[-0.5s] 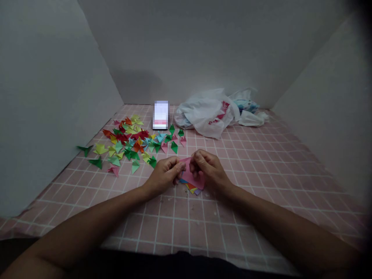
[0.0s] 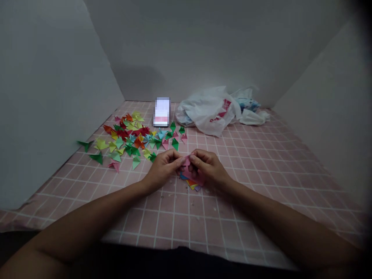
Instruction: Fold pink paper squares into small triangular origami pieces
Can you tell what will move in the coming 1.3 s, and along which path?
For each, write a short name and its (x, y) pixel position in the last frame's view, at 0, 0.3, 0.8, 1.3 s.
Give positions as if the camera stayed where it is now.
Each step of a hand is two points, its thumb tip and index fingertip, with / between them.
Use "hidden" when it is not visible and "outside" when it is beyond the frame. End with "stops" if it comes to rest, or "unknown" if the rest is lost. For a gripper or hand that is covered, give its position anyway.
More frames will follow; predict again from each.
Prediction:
right hand: (187, 156)/(191, 165) (186, 159)/(191, 161) (186, 160)/(190, 153) (186, 161)/(189, 158)

